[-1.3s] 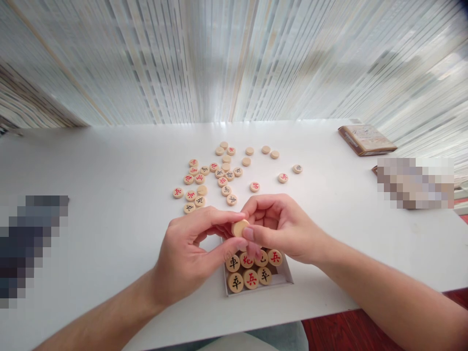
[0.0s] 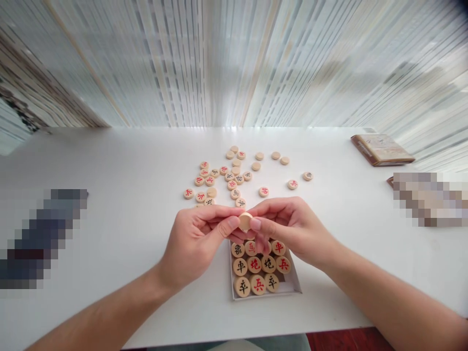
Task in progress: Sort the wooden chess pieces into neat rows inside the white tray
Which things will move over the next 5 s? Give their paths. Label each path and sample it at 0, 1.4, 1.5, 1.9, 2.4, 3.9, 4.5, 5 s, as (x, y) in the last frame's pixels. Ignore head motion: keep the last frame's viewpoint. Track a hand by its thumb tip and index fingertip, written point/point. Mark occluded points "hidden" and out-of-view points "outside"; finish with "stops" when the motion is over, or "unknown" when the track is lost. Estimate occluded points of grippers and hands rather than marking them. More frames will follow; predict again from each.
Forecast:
round wooden chess piece with black character: (246, 221) (251, 227) (251, 227) (250, 225) (245, 217) (285, 282) (274, 282) (274, 282)
left hand: (247, 219)/(252, 216) (254, 225)/(257, 220) (255, 227)/(256, 220) (248, 220)/(252, 218) (244, 215)/(247, 210) (236, 213)/(237, 205) stops
right hand: (245, 233)/(238, 223) (244, 243)/(250, 232) (244, 244)/(250, 232) (244, 240)/(246, 228) (251, 226)/(244, 220) (288, 295)/(284, 280) (288, 299)/(283, 286) (290, 303)/(282, 290)

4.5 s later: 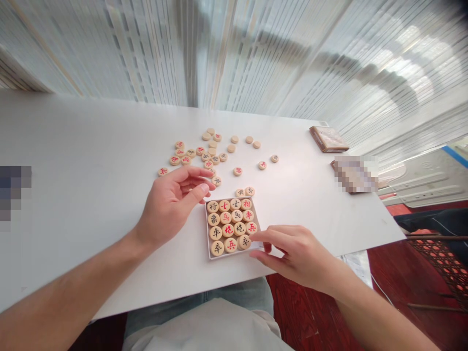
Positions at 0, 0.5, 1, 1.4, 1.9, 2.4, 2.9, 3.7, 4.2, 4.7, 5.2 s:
left hand: (212, 185)/(213, 178) (212, 185)/(213, 179) (211, 185)/(213, 179) (211, 186)/(213, 179) (196, 176)/(203, 177) (194, 174)/(201, 175) (190, 171)/(192, 169) (190, 177)/(194, 176) stops
right hand: (254, 251)/(250, 244) (255, 254)/(250, 247) (254, 257)/(249, 248) (263, 236)/(255, 228) (245, 145)/(246, 154) (245, 156)/(246, 164) (244, 161)/(244, 169) (244, 158)/(243, 167) (242, 164)/(240, 167) (237, 174)/(234, 170) (240, 171)/(236, 166)

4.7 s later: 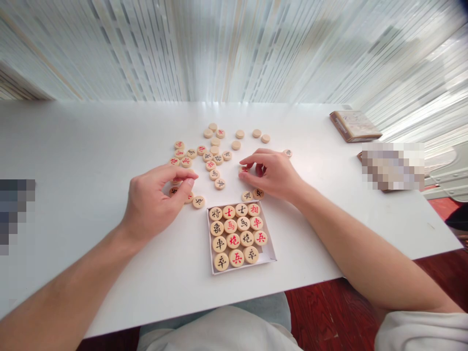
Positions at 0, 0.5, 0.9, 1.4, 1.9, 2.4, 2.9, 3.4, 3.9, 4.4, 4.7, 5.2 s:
round wooden chess piece with black character: (247, 196) (247, 196) (247, 196) (247, 196) (247, 190) (240, 180) (222, 206) (223, 205) (223, 203) (221, 198) (228, 208) (229, 209)
left hand: (192, 179)/(196, 180) (191, 182)/(198, 181) (184, 177)/(192, 176) (190, 182)/(196, 178) (191, 182)/(196, 179) (188, 180)/(195, 179) (226, 213)/(226, 198) (224, 211)/(223, 199) (218, 206)/(225, 201) (224, 211)/(224, 190) (225, 216)/(232, 200) (233, 223)/(236, 209)
right hand: (243, 175)/(240, 169) (247, 170)/(242, 165) (246, 172)/(240, 166) (249, 189)/(248, 184) (247, 192)/(243, 188) (241, 183)/(242, 182) (231, 204)/(213, 191) (221, 205)/(227, 208) (217, 210)/(220, 210) (219, 213)/(216, 195) (215, 233)/(227, 211) (215, 230)/(231, 217)

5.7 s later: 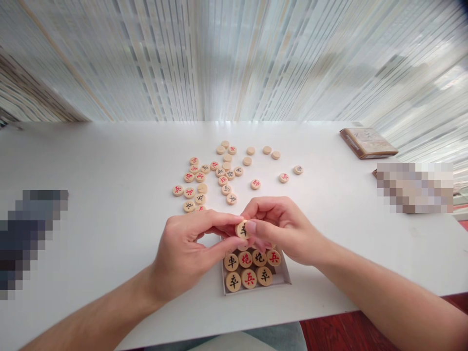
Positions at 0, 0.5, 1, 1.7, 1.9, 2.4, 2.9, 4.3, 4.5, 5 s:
round wooden chess piece with black character: (243, 230) (248, 232) (243, 230) (246, 226) (244, 225) (240, 217) (240, 216) (238, 215) (238, 214) (240, 220)
left hand: (246, 240)/(248, 222) (241, 238)/(254, 226) (245, 238)/(250, 223) (240, 235)/(252, 217) (240, 235)/(251, 216) (231, 228)/(240, 211) (229, 225)/(240, 216) (237, 222)/(236, 207) (236, 222)/(236, 207) (237, 223)/(239, 216)
right hand: (237, 241)/(242, 233) (235, 262)/(246, 234) (238, 238)/(243, 236) (236, 252)/(242, 230) (237, 233)/(243, 230) (237, 234)/(235, 222) (237, 233)/(237, 220) (235, 235)/(242, 214) (235, 232)/(236, 209) (237, 230)/(238, 224)

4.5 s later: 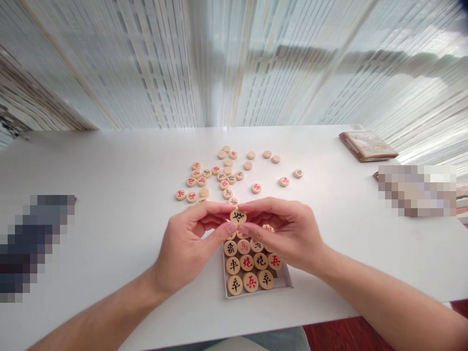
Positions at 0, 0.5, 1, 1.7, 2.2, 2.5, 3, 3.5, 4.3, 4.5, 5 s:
round wooden chess piece with black character: (238, 217) (241, 224) (243, 224) (243, 232) (245, 236) (245, 237) (245, 238) (244, 234) (244, 231) (243, 231) (240, 237)
left hand: (237, 225)/(237, 211) (238, 227)/(240, 220) (240, 234)/(247, 216) (247, 244)/(248, 225) (249, 249)/(249, 232) (248, 249)/(252, 233) (249, 249)/(252, 232) (243, 242)/(253, 227) (246, 238)/(248, 225) (249, 240)/(245, 228) (250, 254)/(246, 235)
right hand: (236, 236)/(236, 213) (238, 233)/(239, 227) (235, 235)/(245, 231) (239, 246)/(248, 238) (241, 252)/(248, 244) (240, 262)/(248, 246) (253, 248)/(250, 247) (237, 248)/(250, 244) (237, 225)/(247, 243) (239, 239)/(245, 249) (240, 235)/(246, 267)

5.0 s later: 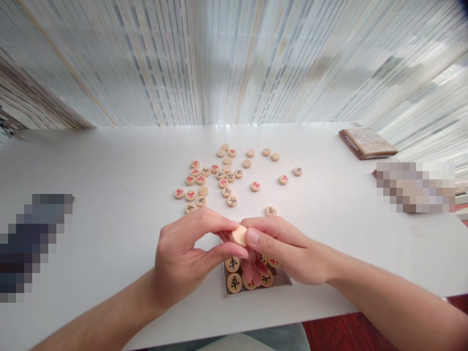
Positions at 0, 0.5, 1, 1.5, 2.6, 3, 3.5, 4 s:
round wooden chess piece with black character: (240, 235) (229, 223) (234, 220) (287, 241) (277, 276) stops
left hand: (249, 252)/(245, 233) (231, 213)/(228, 228) (234, 214)/(229, 223) (214, 203)/(215, 206) (223, 212)/(221, 209) (200, 196)/(202, 196) (172, 173)/(175, 173) (201, 181)/(203, 176)
right hand: (240, 233)/(246, 265) (236, 227)/(245, 233) (233, 230)/(230, 217) (285, 254)/(285, 240) (291, 291)/(282, 278) (296, 275)/(287, 267) (261, 156)/(257, 160) (260, 171)/(257, 176)

